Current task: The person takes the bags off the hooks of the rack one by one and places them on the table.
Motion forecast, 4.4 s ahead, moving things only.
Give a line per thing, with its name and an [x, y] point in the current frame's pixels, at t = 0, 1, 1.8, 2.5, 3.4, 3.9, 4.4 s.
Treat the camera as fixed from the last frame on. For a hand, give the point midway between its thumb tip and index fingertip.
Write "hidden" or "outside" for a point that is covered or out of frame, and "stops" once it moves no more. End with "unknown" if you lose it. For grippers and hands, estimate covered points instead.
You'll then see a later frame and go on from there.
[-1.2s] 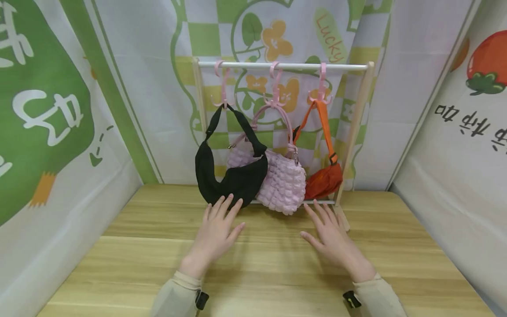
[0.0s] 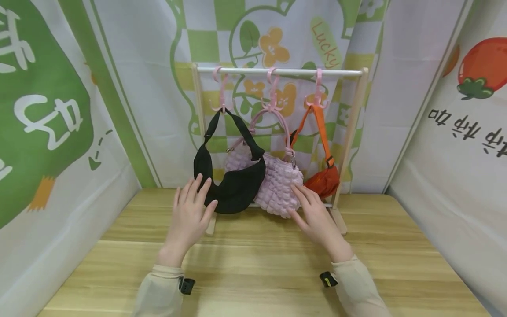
left hand: [208, 191] [197, 174] [196, 156] [200, 141] [203, 121] [206, 110] [208, 100]
right hand: [283, 197] [275, 173] [268, 161] [261, 152] [251, 141] [246, 134] [244, 131]

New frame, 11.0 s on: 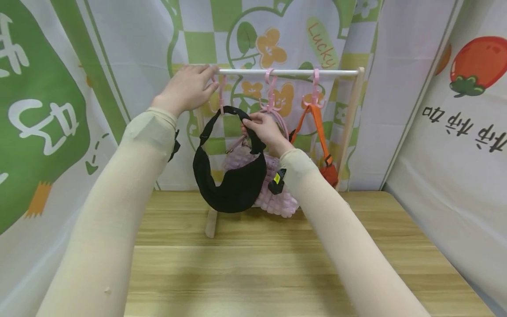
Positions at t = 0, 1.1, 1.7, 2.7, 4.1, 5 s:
black crescent shoulder bag: [232, 190] [234, 188] [234, 188] [235, 186] [237, 180] [240, 180]
right hand: [237, 120] [236, 114] [236, 111] [234, 103] [234, 92] [236, 92]

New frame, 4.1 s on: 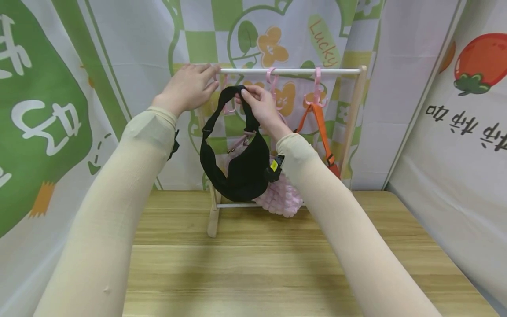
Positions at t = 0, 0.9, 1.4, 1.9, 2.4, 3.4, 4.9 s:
black crescent shoulder bag: [238, 180] [242, 180] [243, 183] [245, 189] [245, 191] [243, 199] [244, 207]
right hand: [235, 92] [237, 92] [239, 94] [241, 99] [243, 102] [241, 110] [246, 119]

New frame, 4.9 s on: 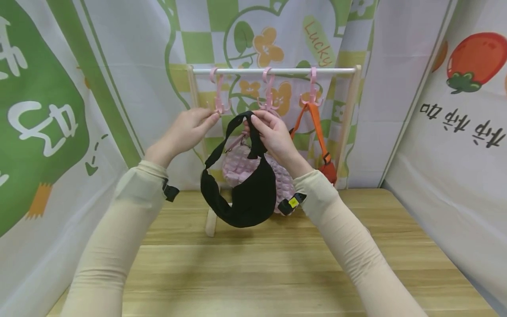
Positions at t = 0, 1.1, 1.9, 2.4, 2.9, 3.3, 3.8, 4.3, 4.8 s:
black crescent shoulder bag: [242, 205] [243, 206] [238, 209] [236, 213] [233, 217] [233, 221] stops
left hand: [213, 117] [225, 149] [218, 153] [215, 152] [210, 156] [211, 158] [209, 160] [206, 158] [204, 161]
right hand: [243, 118] [247, 123] [251, 128] [251, 132] [250, 139] [251, 144] [251, 152] [253, 153] [256, 154]

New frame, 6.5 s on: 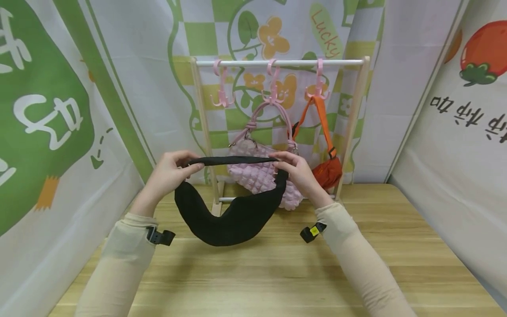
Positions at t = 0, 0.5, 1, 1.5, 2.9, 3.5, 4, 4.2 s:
black crescent shoulder bag: [232, 222] [232, 223] [232, 221] [233, 222] [233, 230] [233, 233] [225, 236] [222, 239]
left hand: [198, 164] [195, 166] [192, 169] [188, 169] [183, 172] [180, 178] [173, 183] [171, 184]
right hand: [265, 159] [266, 162] [270, 167] [270, 173] [274, 176] [272, 183] [268, 188] [267, 189]

